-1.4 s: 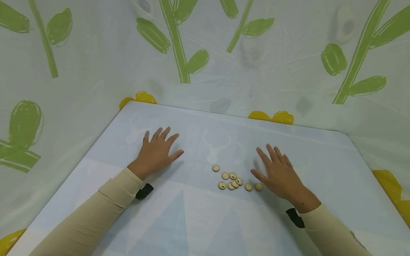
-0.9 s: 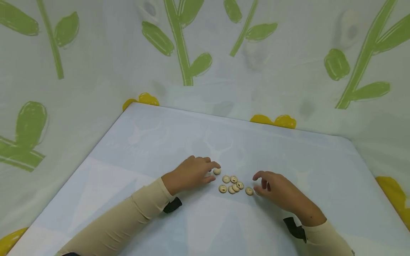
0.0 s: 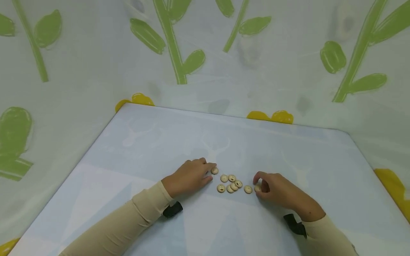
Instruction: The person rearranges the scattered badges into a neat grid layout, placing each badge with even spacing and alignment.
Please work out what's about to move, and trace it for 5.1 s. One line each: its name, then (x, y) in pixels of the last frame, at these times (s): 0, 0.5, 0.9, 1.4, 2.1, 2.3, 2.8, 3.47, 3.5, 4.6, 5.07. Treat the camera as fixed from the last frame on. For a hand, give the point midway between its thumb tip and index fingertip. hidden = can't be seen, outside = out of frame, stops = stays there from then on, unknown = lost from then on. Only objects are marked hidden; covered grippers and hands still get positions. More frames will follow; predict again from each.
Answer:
round wooden badge: (215, 171) (215, 175) (215, 176) (215, 177) (214, 177) (214, 177) (214, 179) (214, 180) (214, 180) stops
round wooden badge: (258, 188) (258, 189) (259, 189) (254, 183) (240, 169) (238, 167) (231, 166) stops
right hand: (254, 190) (256, 191) (256, 191) (252, 185) (238, 171) (236, 170) (230, 168) (227, 170) (227, 170) (231, 176) (230, 180)

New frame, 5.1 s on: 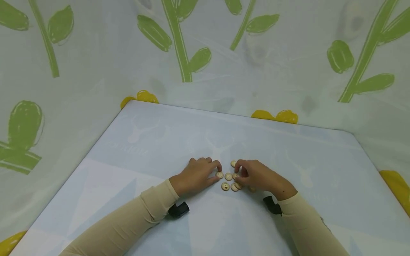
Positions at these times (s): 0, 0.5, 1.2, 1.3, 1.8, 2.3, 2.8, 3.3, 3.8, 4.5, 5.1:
round wooden badge with dark mark: (236, 176) (236, 178) (238, 175) (239, 174) (241, 169) (242, 168) (242, 167) (242, 166) (243, 166) (243, 166) hidden
right hand: (234, 178) (234, 181) (236, 178) (237, 177) (240, 172) (241, 171) (241, 170) (241, 169) (242, 168) (242, 168) (236, 171)

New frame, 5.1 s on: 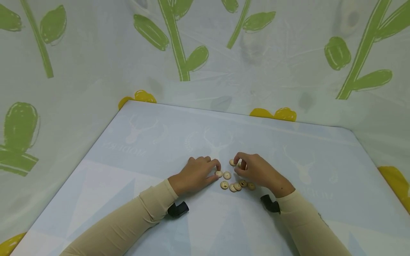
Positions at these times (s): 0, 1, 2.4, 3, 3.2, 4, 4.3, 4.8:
right hand: (234, 169) (225, 177) (225, 179) (228, 176) (229, 175) (231, 173) stops

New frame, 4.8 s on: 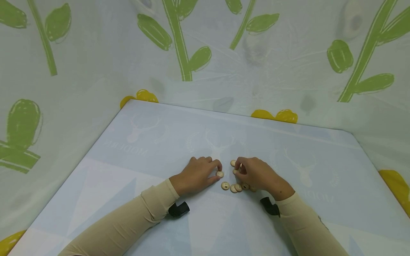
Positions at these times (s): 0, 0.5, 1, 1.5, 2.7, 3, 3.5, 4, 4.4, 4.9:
round wooden badge: (235, 171) (236, 171) (236, 172) hidden (252, 167) stops
right hand: (235, 174) (234, 173) (235, 175) (241, 170) (251, 169) (250, 169) (250, 170) (251, 169) (249, 174) (244, 184)

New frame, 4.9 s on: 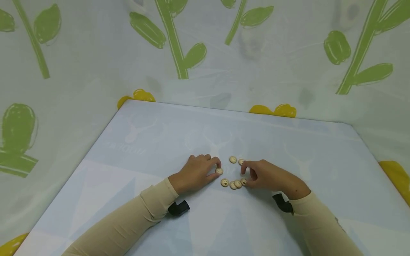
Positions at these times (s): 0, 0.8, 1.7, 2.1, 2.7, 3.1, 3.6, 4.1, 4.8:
round wooden badge with dark mark: (244, 182) (244, 182) (242, 181) (240, 175) (237, 172) (234, 171) (231, 169) stops
right hand: (243, 181) (243, 184) (241, 183) (239, 179) (235, 175) (233, 174) (230, 173) stops

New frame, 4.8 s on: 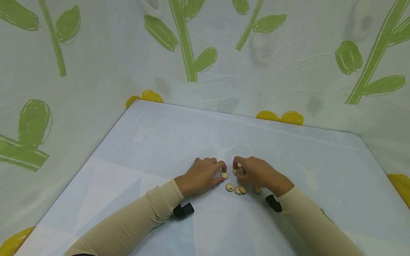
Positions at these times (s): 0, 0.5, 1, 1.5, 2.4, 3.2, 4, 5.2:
round wooden badge: (258, 190) (258, 190) hidden hidden (258, 189) (258, 189) (248, 176) (247, 174)
right hand: (235, 174) (235, 175) (241, 182) (252, 189) (257, 191) (256, 190) (247, 179) (245, 178)

